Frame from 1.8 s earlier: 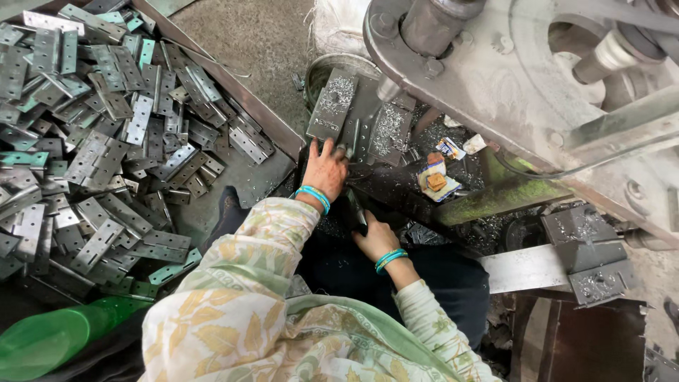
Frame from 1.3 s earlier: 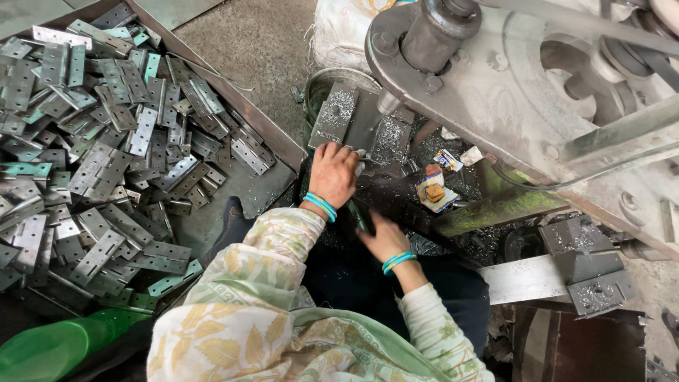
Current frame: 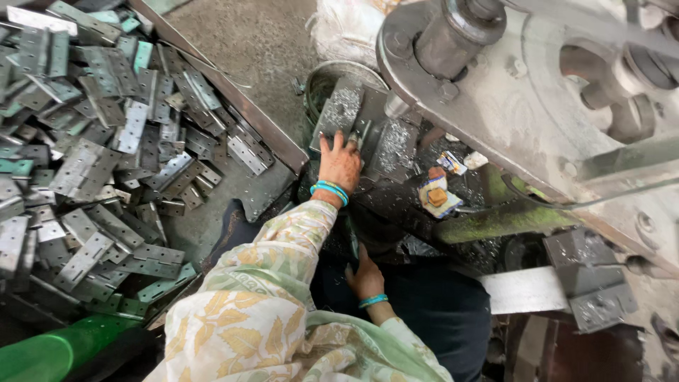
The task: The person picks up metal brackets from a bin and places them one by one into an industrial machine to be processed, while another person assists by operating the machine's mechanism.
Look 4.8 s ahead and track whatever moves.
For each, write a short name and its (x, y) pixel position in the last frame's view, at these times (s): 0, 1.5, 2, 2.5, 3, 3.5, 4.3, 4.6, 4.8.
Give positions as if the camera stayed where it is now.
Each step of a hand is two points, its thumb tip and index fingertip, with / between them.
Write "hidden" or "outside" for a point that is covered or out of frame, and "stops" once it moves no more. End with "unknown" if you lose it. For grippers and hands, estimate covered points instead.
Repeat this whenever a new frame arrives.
dark metal lever handle: (353, 242) (357, 229) (354, 235) (357, 228) (355, 243) (353, 212) (361, 211) stops
steel hinge bracket: (363, 137) (366, 122) (367, 121) (370, 112) (369, 115) (371, 103) stops
left hand: (357, 159)/(353, 148) (356, 143)/(355, 137) (357, 145)/(357, 138) (360, 147)/(357, 138) (362, 147)/(359, 135) (244, 165)/(240, 153) (229, 214)/(225, 202) (218, 208)/(209, 191) (218, 198)/(212, 177)
right hand: (347, 263)/(362, 237) (353, 256)/(366, 228) (353, 265)/(366, 236) (353, 260)/(367, 229) (350, 270)/(363, 241) (354, 241)/(361, 219) (361, 240)/(368, 216) stops

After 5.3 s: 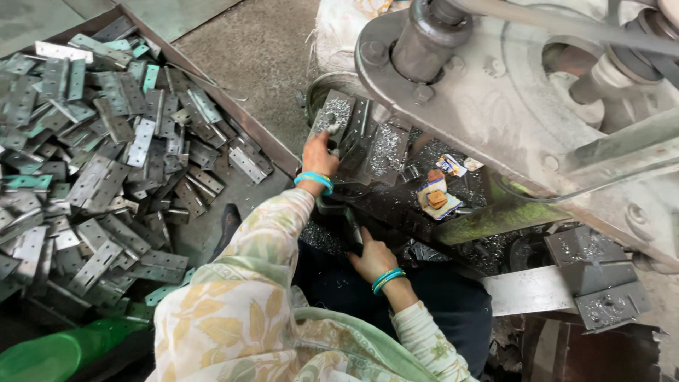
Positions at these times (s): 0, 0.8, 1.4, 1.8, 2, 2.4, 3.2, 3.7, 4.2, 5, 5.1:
dark metal lever handle: (353, 226) (349, 243) (350, 250) (347, 242) (347, 253) (350, 238) (354, 232) (353, 233) (353, 232) (351, 236) (349, 245)
steel hinge bracket: (346, 146) (351, 138) (360, 136) (356, 133) (358, 134) (359, 124) (350, 152) (343, 160) (372, 164) (350, 146) (349, 144)
left hand: (335, 150)/(328, 128) (347, 166)/(346, 153) (347, 160)/(346, 153) (347, 155)/(346, 149) (346, 156)/(346, 147) (353, 153)/(352, 138) (336, 187)/(338, 172) (340, 185)/(340, 175) (346, 161)/(347, 147) (347, 169)/(345, 161) (348, 169)/(344, 160)
right hand: (350, 256)/(365, 226) (343, 270)/(358, 239) (344, 274)/(357, 244) (345, 273)/(357, 243) (340, 277)/(353, 249) (347, 269)/(360, 240) (351, 257)/(360, 233) (351, 259)/(361, 234) (384, 180)/(392, 172) (351, 266)/(361, 237) (346, 272)/(359, 244)

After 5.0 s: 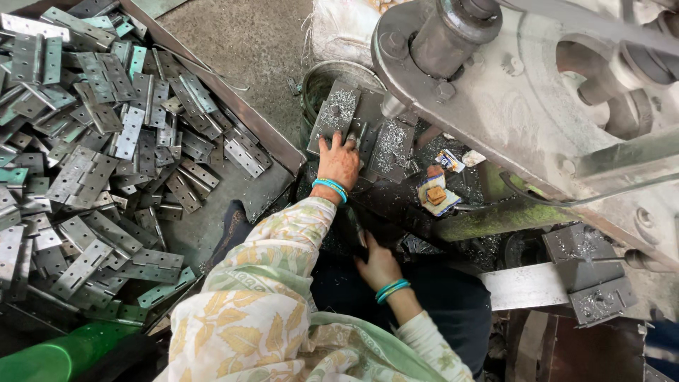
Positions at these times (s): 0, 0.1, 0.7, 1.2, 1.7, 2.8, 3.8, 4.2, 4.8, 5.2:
dark metal lever handle: (358, 229) (355, 237) (357, 232) (361, 228) (357, 238) (354, 246) (358, 223) (356, 223) (356, 229) (356, 229)
steel hinge bracket: (359, 138) (358, 135) (361, 132) (364, 128) (365, 128) (367, 113) stops
steel hinge bracket: hidden hidden hidden hidden hidden hidden (187, 240) (219, 208) (356, 156) (354, 143)
left hand: (355, 161)/(353, 153) (356, 161)/(352, 151) (356, 158)/(352, 148) (357, 155)/(355, 148) (352, 152)/(351, 145) (362, 150)/(358, 143) (173, 245)/(189, 227) (207, 217)/(222, 198) (335, 177)/(348, 169) (351, 176)/(354, 167)
right hand: (357, 258)/(367, 230) (351, 264)/(364, 237) (352, 259)/(364, 235) (358, 252)/(367, 230) (352, 265)/(365, 237) (350, 271)/(363, 242) (357, 245)/(364, 226) (355, 246)/(361, 224) (352, 255)/(363, 225) (351, 255)/(364, 223)

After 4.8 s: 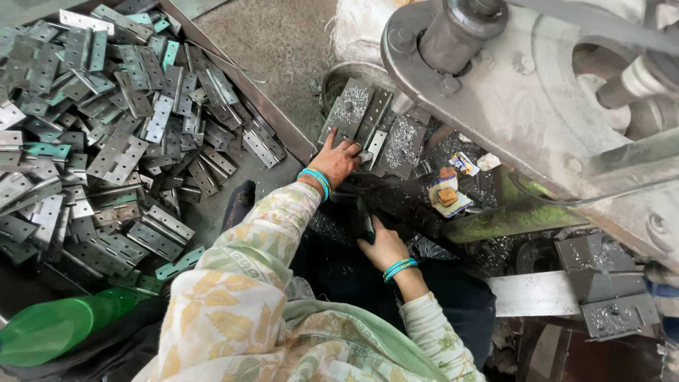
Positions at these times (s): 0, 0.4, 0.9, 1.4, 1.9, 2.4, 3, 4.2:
dark metal lever handle: (366, 216) (366, 217) (359, 236) (365, 229) (362, 227) (359, 234) (355, 237) (374, 217)
steel hinge bracket: (371, 147) (370, 135) (376, 127) (375, 126) (377, 120) (379, 117) (380, 110) (375, 156)
left hand: (349, 165)/(363, 160) (365, 167)/(369, 158) (369, 159)/(370, 152) (370, 152)/(367, 147) (367, 144)/(366, 137) (365, 145)/(365, 136) (370, 139)/(369, 127) (361, 164)/(366, 146)
right hand: (360, 242)/(373, 215) (360, 241)/(374, 213) (351, 262)/(368, 233) (359, 253)/(373, 227) (357, 252)/(371, 225) (353, 260)/(368, 231) (349, 265)/(365, 236) (376, 210)/(391, 190)

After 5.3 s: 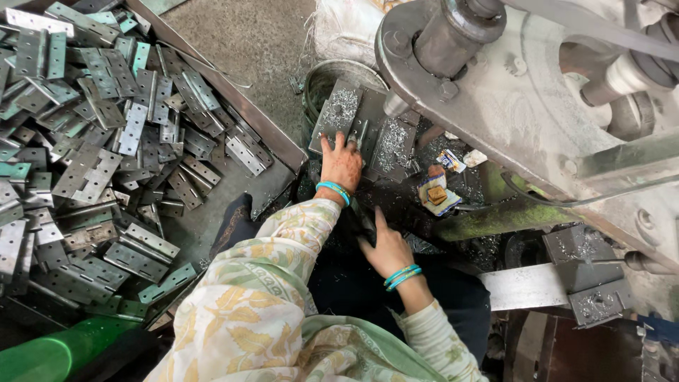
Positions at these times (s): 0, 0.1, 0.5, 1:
dark metal lever handle: (364, 221) (360, 228) (357, 238) (355, 242)
right hand: (360, 243)/(377, 211) (357, 254)/(375, 220) (353, 264)/(367, 235) (350, 268)/(363, 241)

